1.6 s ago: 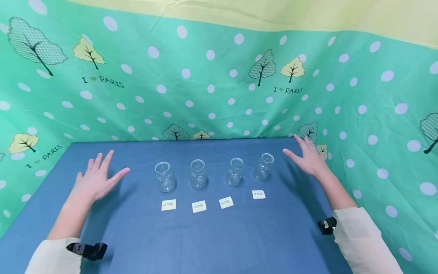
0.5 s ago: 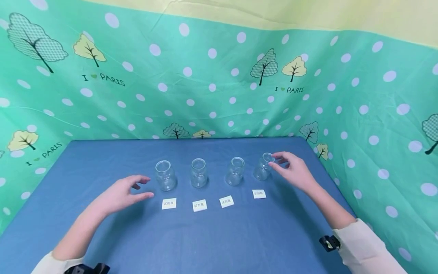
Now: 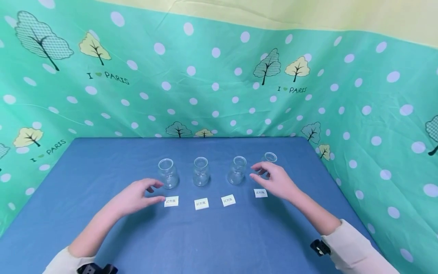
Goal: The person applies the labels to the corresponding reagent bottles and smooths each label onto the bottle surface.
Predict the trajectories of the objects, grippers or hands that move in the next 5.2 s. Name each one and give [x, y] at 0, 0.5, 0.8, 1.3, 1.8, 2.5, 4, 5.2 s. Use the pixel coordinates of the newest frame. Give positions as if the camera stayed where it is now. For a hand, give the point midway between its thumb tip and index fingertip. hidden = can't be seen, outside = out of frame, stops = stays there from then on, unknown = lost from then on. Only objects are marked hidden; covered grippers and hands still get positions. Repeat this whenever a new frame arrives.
white sticker label with handwriting: [172, 201] [172, 201] [172, 201] [172, 201] [172, 201] [171, 201] [185, 193] [193, 196]
left hand: [160, 195] [166, 197] [167, 198] [165, 200] [163, 202] [163, 203] [173, 200] [188, 199]
right hand: [249, 174] [228, 184] [218, 188] [198, 195] [177, 201] [171, 203] [185, 194] [191, 199]

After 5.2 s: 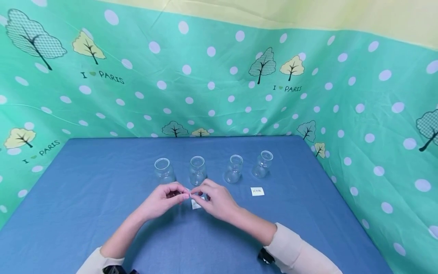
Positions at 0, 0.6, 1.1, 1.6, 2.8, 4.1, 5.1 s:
white sticker label with handwriting: [189, 195] [190, 195] [193, 194] [195, 188] [204, 183] [206, 185] [199, 188]
blank label backing paper: hidden hidden hidden [189, 192] [178, 195] [169, 203] [171, 204]
left hand: [184, 198] [187, 199] [187, 198] [181, 198] [168, 202] [157, 208] [168, 203]
right hand: [188, 198] [188, 199] [192, 196] [198, 190] [208, 183] [210, 185] [203, 188]

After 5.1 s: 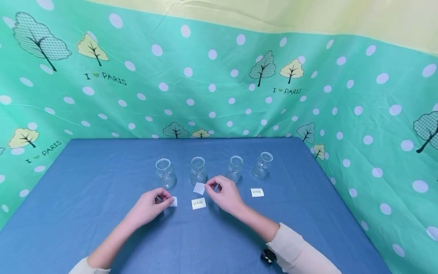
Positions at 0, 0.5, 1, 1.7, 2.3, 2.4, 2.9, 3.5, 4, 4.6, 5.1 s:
white sticker label with handwriting: [199, 188] [193, 191] [189, 190] [189, 188] [182, 190] [180, 190] [170, 188] [163, 185] stops
left hand: [168, 202] [182, 197] [183, 192] [180, 191] [172, 191] [170, 192] [161, 190] [154, 187] stops
right hand: [203, 188] [195, 192] [190, 196] [190, 196] [185, 190] [183, 189] [172, 189] [166, 185] stops

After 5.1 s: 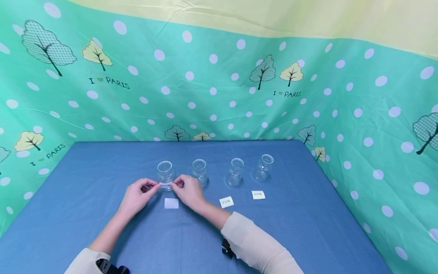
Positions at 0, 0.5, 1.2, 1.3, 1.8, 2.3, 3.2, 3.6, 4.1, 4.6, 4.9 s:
left hand: [155, 187] [154, 183] [155, 181] [155, 181] [155, 181] [153, 180] [156, 182] [154, 184] [161, 193] [179, 200] [188, 205]
right hand: [168, 185] [169, 181] [167, 178] [168, 177] [170, 177] [168, 177] [170, 178] [171, 180] [174, 191] [190, 197] [198, 200]

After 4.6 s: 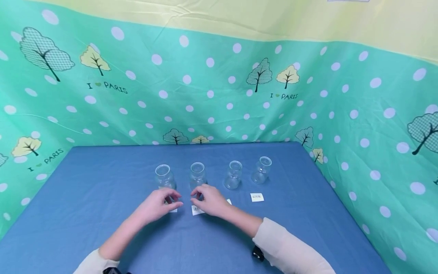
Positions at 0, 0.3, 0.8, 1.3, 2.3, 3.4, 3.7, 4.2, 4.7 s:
white sticker label with handwriting: [197, 209] [197, 209] [198, 208] [198, 208] [202, 198] [202, 194] [201, 197] stops
left hand: [177, 203] [186, 208] [191, 212] [191, 212] [192, 206] [193, 203] [196, 204] stops
right hand: [188, 200] [197, 203] [199, 210] [199, 210] [202, 201] stops

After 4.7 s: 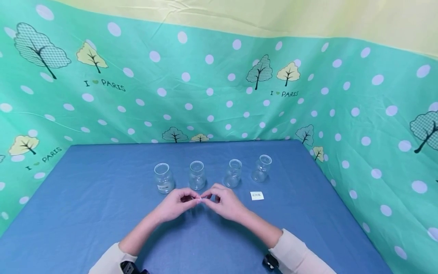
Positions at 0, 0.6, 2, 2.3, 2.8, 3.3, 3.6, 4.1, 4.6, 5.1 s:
white sticker label with handwriting: [202, 199] [206, 195] [216, 186] [216, 186] [214, 187] [214, 186] [213, 187] [210, 189] [205, 192] [202, 191]
left hand: [197, 203] [198, 203] [191, 212] [189, 213] [186, 213] [186, 212] [185, 209] [194, 199] [198, 195] [196, 191]
right hand: [198, 201] [209, 194] [220, 185] [219, 186] [218, 186] [217, 186] [216, 186] [213, 187] [207, 191] [202, 197]

